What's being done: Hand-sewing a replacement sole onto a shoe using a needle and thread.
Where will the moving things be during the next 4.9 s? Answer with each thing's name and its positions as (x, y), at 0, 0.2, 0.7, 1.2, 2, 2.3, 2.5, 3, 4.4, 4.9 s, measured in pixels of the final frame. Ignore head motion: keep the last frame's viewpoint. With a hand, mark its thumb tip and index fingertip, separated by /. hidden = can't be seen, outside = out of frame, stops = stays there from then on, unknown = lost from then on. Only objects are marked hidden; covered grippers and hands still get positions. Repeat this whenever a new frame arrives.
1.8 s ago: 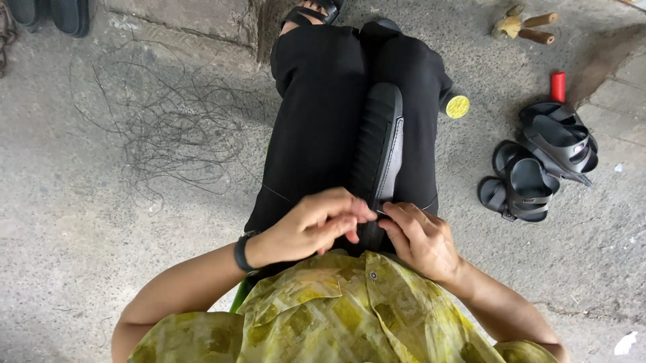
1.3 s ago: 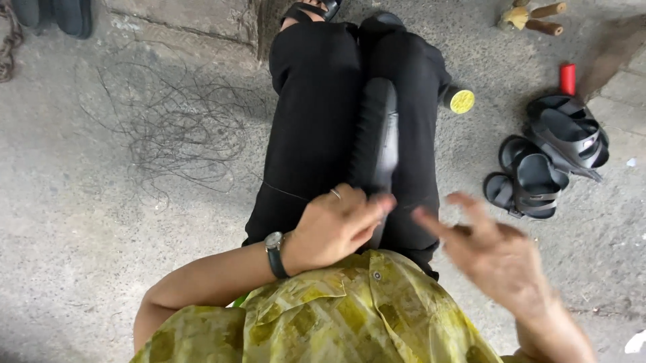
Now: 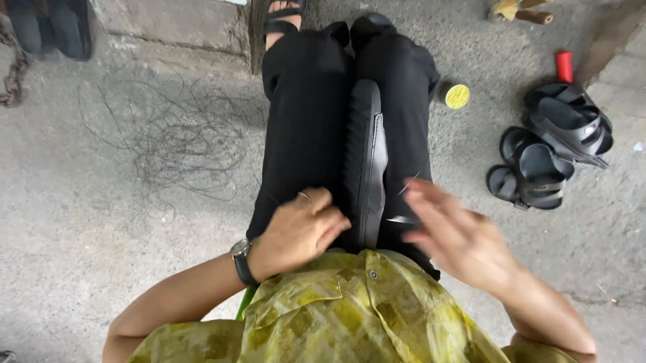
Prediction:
sewing awl with metal needle: (402, 220) (416, 244) (383, 209) (370, 200) (379, 202) (374, 204) (367, 200) (376, 204) (377, 204) (463, 183)
black sewing thread: (407, 186) (387, 222) (332, 190) (293, 166) (293, 166) (311, 176) (322, 183) (349, 198) (353, 200) (412, 197)
left hand: (349, 222)/(333, 217) (345, 204)/(354, 222) (315, 152)/(311, 122) (364, 226)/(366, 156) (368, 228)/(366, 164) (362, 231)/(358, 164) (358, 227)/(350, 166) (348, 212)/(348, 192) (350, 215)/(349, 211) (376, 215)/(389, 201)
right hand: (439, 229)/(423, 198) (407, 240)/(394, 228) (408, 215)/(379, 200) (387, 213)/(374, 199) (412, 215)/(384, 201) (402, 216)/(375, 202) (382, 212)/(367, 201) (382, 211)/(379, 198) (381, 212)/(379, 197) (457, 221)/(413, 211)

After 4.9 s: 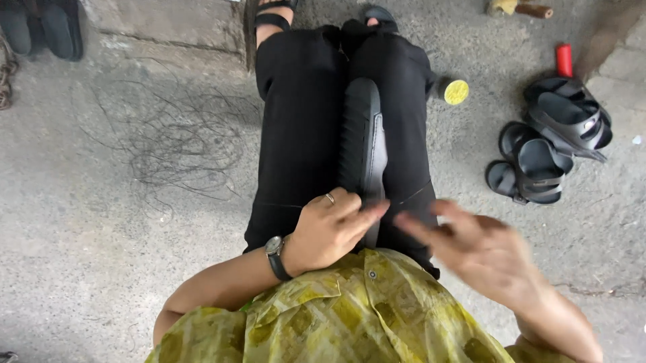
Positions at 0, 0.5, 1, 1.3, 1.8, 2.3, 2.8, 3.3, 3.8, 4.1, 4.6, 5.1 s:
sewing awl with metal needle: (457, 185) (568, 157) (419, 234) (405, 223) (375, 198) (370, 197) (373, 198) (390, 205) (410, 210) (419, 225) (375, 194) (373, 190)
black sewing thread: (406, 200) (383, 205) (383, 208) (337, 152) (288, 159) (284, 171) (280, 182) (291, 183) (410, 169) (382, 196) (331, 167) (285, 140)
left hand: (370, 218)/(383, 204) (369, 233)/(361, 219) (348, 169)/(360, 197) (301, 53)/(315, 91) (358, 218)/(357, 149) (355, 212)/(343, 167) (353, 212)/(346, 187) (370, 217)/(371, 214) (360, 216)/(338, 198) (342, 146)/(360, 179) (353, 197)/(348, 135) (361, 211)/(361, 140)
right hand: (451, 224)/(407, 214) (531, 174)/(554, 156) (408, 234)/(393, 221) (389, 215)/(378, 203) (408, 204)/(379, 194) (377, 204)/(374, 190) (381, 207)/(376, 193) (413, 212)/(400, 207) (434, 220)/(427, 189) (398, 213)/(387, 205) (404, 196)/(379, 188) (409, 198)/(378, 185)

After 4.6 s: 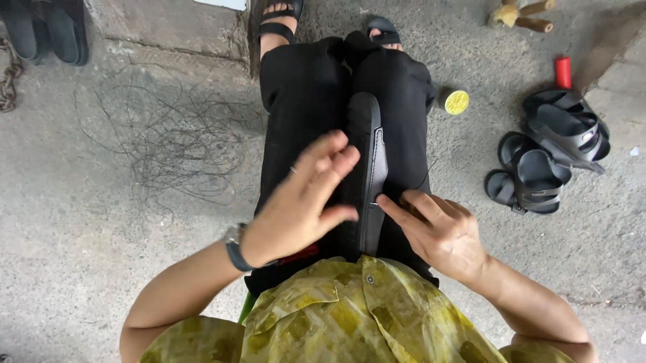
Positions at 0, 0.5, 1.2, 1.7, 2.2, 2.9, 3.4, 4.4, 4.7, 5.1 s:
sewing awl with metal needle: (378, 205) (375, 200) (371, 200) (375, 203) (390, 231) (397, 210) (387, 204) (373, 196) (375, 197) (448, 179)
black sewing thread: (335, 179) (289, 151) (322, 181) (345, 201) (295, 187) (279, 191) (338, 157) (292, 148) (347, 191) (286, 191)
left hand: (355, 208)/(353, 149) (363, 221)/(365, 154) (360, 223)/(360, 152) (348, 214)/(351, 201) (365, 212)/(385, 208) (358, 221)/(346, 223) (310, 92)/(311, 101) (368, 218)/(369, 147) (347, 225)/(357, 219) (372, 209)/(385, 185)
right hand: (406, 208)/(382, 200) (411, 209)/(381, 196) (382, 210)/(374, 196) (378, 211)/(378, 196) (429, 225)/(395, 213) (399, 236)/(402, 195) (406, 209)/(386, 192) (383, 202)/(374, 190) (379, 208)/(378, 191) (446, 207)/(415, 194)

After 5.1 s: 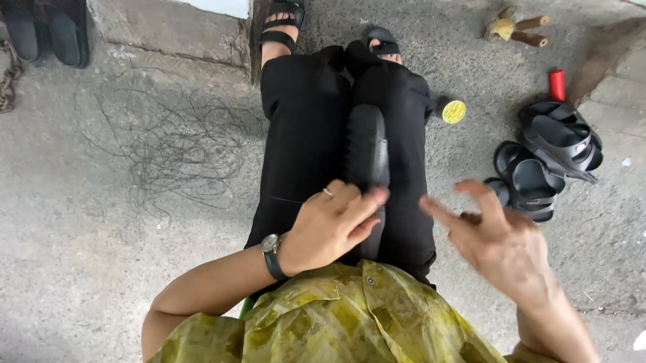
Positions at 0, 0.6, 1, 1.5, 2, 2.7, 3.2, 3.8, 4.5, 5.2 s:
black sandal with ridged sole: (367, 176) (369, 181) (379, 170) (379, 170) (372, 181) (368, 178) (374, 179) (379, 183) (388, 183) (375, 180)
sewing awl with metal needle: (445, 190) (561, 164) (414, 238) (382, 203) (379, 199) (379, 203) (399, 225) (410, 231) (389, 198) (376, 197)
black sewing thread: (286, 200) (381, 212) (390, 212) (342, 183) (295, 156) (355, 197) (302, 194) (433, 188) (369, 173) (294, 157)
left hand: (370, 218)/(383, 195) (376, 242)/(364, 218) (359, 184)/(377, 199) (348, 178)/(351, 136) (366, 222)/(367, 154) (353, 221)/(354, 218) (381, 215)/(382, 218) (374, 223)/(357, 217) (365, 179)/(370, 129) (371, 220)/(372, 149)
right hand: (442, 218)/(413, 205) (550, 198)/(550, 189) (402, 232)/(392, 219) (417, 208)/(385, 197) (409, 212)/(384, 198) (382, 213)/(380, 196) (427, 221)/(406, 215) (413, 226)/(408, 204) (425, 203)/(395, 190) (392, 202)/(376, 191)

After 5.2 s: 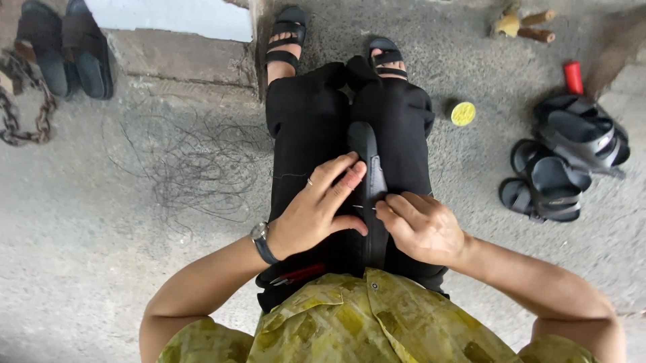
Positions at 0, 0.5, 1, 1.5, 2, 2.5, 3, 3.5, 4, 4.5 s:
black sandal with ridged sole: (369, 193) (360, 191) (364, 189) (367, 194) (366, 191) (366, 195) (368, 193) (366, 189) (367, 190) (354, 191)
sewing awl with metal needle: (374, 209) (378, 211) (390, 239) (460, 190) (413, 225) (380, 203) (380, 199) (380, 203) (368, 202) (379, 212)
black sewing thread: (291, 175) (354, 207) (289, 203) (283, 210) (355, 171) hidden hidden hidden (272, 184) (270, 188)
left hand: (370, 232)/(363, 164) (351, 228)/(353, 225) (371, 221)/(382, 219) (372, 233)/(358, 209) (346, 118)/(350, 160) (365, 223)/(364, 163) (370, 225)/(367, 163) (361, 225)/(342, 214) (357, 220)/(350, 193) (356, 220)/(356, 222)
right hand: (390, 212)/(373, 203) (382, 220)/(376, 200) (429, 236)/(399, 226) (458, 228)/(461, 216) (400, 219)/(386, 214) (415, 210)/(382, 196) (417, 211)/(383, 195) (386, 210)/(380, 194) (383, 213)/(374, 199) (401, 223)/(388, 211)

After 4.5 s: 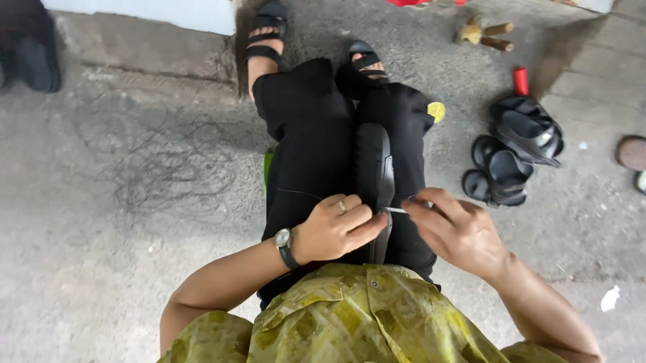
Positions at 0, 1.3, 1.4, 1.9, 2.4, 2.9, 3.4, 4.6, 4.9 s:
black sandal with ridged sole: (374, 192) (391, 183) (389, 185) (386, 181) (385, 181) (388, 185) stops
sewing awl with metal needle: (398, 210) (397, 191) (398, 190) (388, 190) (395, 193) (413, 210) (416, 210) (416, 188) (402, 187)
black sewing thread: (298, 193) hidden hidden hidden (379, 189) (321, 193) (325, 194) (364, 148) (366, 159)
left hand: (383, 218)/(380, 220) (377, 186)/(379, 142) (386, 209)/(388, 157) (388, 205)/(385, 154) (377, 207)/(381, 198) (399, 209)/(401, 209) (396, 210)/(385, 218) (354, 101)/(343, 98) (388, 205)/(389, 160)
right hand: (418, 218)/(406, 208) (423, 191)/(404, 183) (428, 191)/(402, 183) (406, 198)/(390, 185) (403, 200)/(398, 185) (433, 211)/(416, 205) (442, 208)/(429, 203) (432, 193)/(414, 176) (434, 187)/(404, 180)

